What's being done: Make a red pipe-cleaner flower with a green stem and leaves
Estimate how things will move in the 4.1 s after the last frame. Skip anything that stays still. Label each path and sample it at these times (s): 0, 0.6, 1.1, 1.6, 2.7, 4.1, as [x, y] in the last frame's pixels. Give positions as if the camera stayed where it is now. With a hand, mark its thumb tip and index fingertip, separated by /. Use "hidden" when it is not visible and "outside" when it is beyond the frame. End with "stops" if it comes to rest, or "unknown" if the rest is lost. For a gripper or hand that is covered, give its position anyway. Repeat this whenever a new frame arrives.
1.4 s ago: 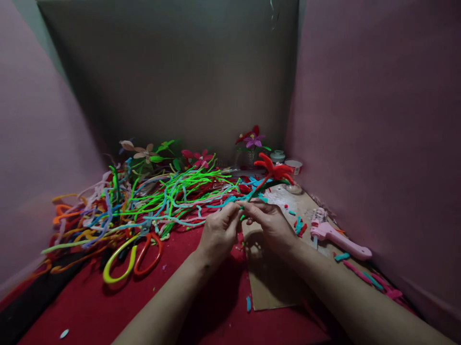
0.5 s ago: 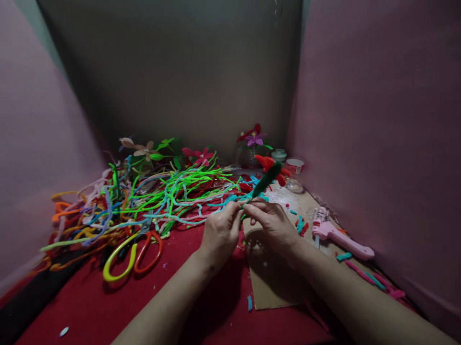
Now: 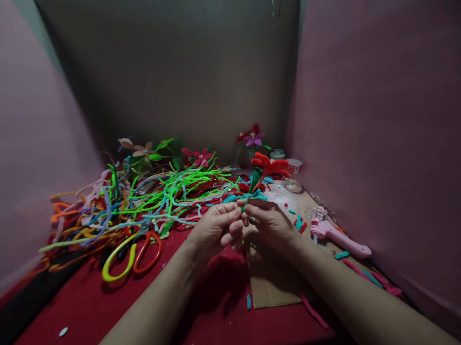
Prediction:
red pipe-cleaner flower with green stem and leaf: [261, 177] [262, 174] [263, 179] [260, 175] [231, 187] [232, 184]
left hand: [243, 208]/[246, 217] [244, 209]/[246, 219] [241, 215]/[244, 218] [245, 211]/[250, 214] [242, 215]/[242, 217] [242, 216]/[236, 221]
right hand: [245, 208]/[238, 205] [246, 209]/[244, 217] [246, 205]/[242, 209] [247, 208]/[241, 215] [235, 230]/[228, 228] [236, 223]/[229, 242]

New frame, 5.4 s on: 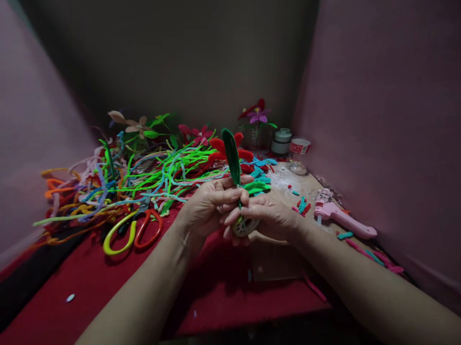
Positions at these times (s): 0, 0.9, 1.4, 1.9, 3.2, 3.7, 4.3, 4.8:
red pipe-cleaner flower with green stem and leaf: [233, 164] [236, 155] [231, 165] [231, 166] [229, 188] [229, 191] stops
scissors with red and yellow handles: [138, 223] [138, 223] [138, 223] [138, 223] [138, 223] [123, 233] [121, 309] [196, 315]
left hand: [244, 191]/[249, 182] [243, 190]/[246, 188] [240, 195]/[249, 191] [241, 188]/[239, 197] [178, 212]/[177, 217] [129, 238]/[123, 231] [141, 334]/[166, 293] outside/[236, 313]

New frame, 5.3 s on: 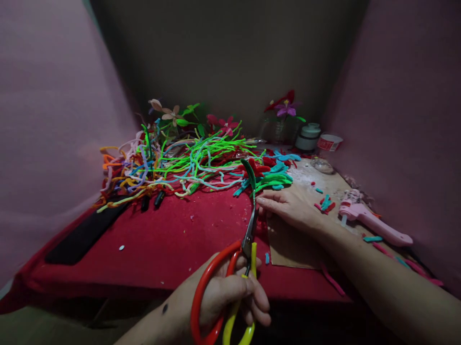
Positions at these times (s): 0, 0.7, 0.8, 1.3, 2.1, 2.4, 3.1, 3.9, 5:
scissors with red and yellow handles: [241, 261] [244, 255] [244, 255] [236, 255] [171, 205] [172, 200] [174, 190] stops
tape roll with white perforated core: hidden hidden hidden hidden [277, 206] [275, 208] hidden hidden [282, 218]
left hand: [260, 284]/[264, 297] [262, 266]/[258, 285] [262, 265]/[258, 284] [249, 259]/[239, 292] [177, 208]/[168, 203] unknown
right hand: [258, 200]/[259, 212] [262, 206]/[265, 214] [263, 206]/[266, 214] [267, 207]/[268, 216] [267, 202]/[263, 210] [265, 202]/[261, 210] [265, 198]/[263, 207] [279, 180]/[274, 193] [275, 196]/[273, 205]

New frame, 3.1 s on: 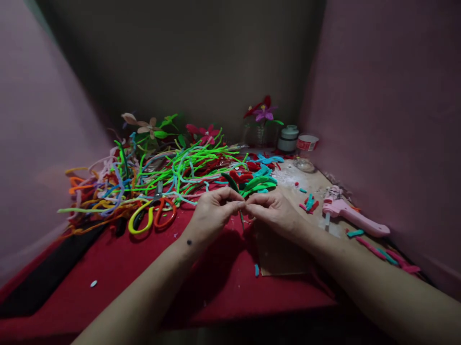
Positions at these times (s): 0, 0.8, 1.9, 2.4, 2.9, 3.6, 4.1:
red pipe-cleaner flower with green stem and leaf: [237, 184] [241, 186] [233, 178] [233, 174] [227, 160] [230, 172] [247, 177]
left hand: [246, 204]/[244, 207] [245, 219]/[257, 206] [244, 194]/[236, 203] [246, 195]/[237, 209] [238, 196]/[239, 200] [222, 180]/[223, 182] [222, 185]/[222, 191]
right hand: [247, 208]/[247, 217] [259, 188]/[256, 202] [258, 204]/[257, 213] [243, 218]/[248, 224] [237, 214]/[242, 219] [238, 217]/[239, 218] [237, 216]/[238, 213]

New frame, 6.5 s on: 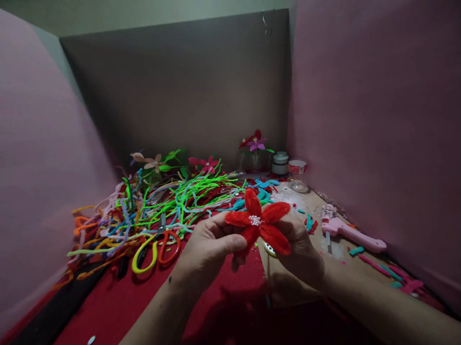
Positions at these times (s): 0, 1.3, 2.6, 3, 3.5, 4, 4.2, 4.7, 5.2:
red pipe-cleaner flower with green stem and leaf: [256, 222] [254, 223] [261, 203] [240, 178] [270, 172] [277, 176] stops
left hand: [247, 239]/[251, 228] [218, 208]/[222, 203] [264, 241]/[259, 250] [247, 210]/[244, 219] [283, 187]/[282, 191] [282, 185]/[281, 188] [266, 189]/[264, 193] [202, 211]/[202, 213] [198, 219]/[198, 223]
right hand: [257, 228]/[250, 238] [256, 223]/[261, 235] [264, 197]/[257, 201] [252, 234]/[266, 248] [245, 309]/[251, 304] [245, 306]/[248, 304] [243, 307]/[250, 302] [240, 294]/[259, 295] [227, 281]/[244, 286]

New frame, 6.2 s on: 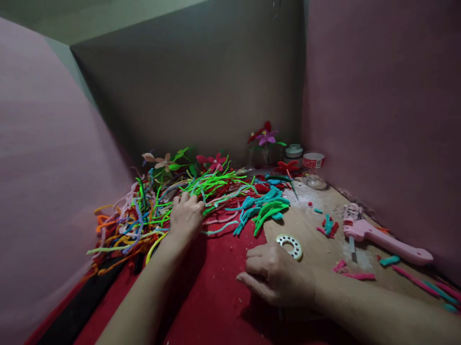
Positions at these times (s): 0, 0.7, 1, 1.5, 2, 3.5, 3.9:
thin stem wire: hidden [227, 241] [233, 240] [243, 253] [233, 254] [234, 245] [234, 245]
left hand: [201, 209]/[203, 211] [210, 227]/[207, 229] [223, 223]/[221, 227] [211, 220]/[213, 215] [201, 217]/[203, 214] [178, 238]/[185, 238] [179, 232]/[181, 227]
right hand: [241, 278]/[257, 287] [248, 246]/[242, 233] [244, 247]/[241, 257] [247, 256]/[236, 244] [253, 263]/[237, 266] [253, 268]/[237, 273] [253, 268]/[237, 273]

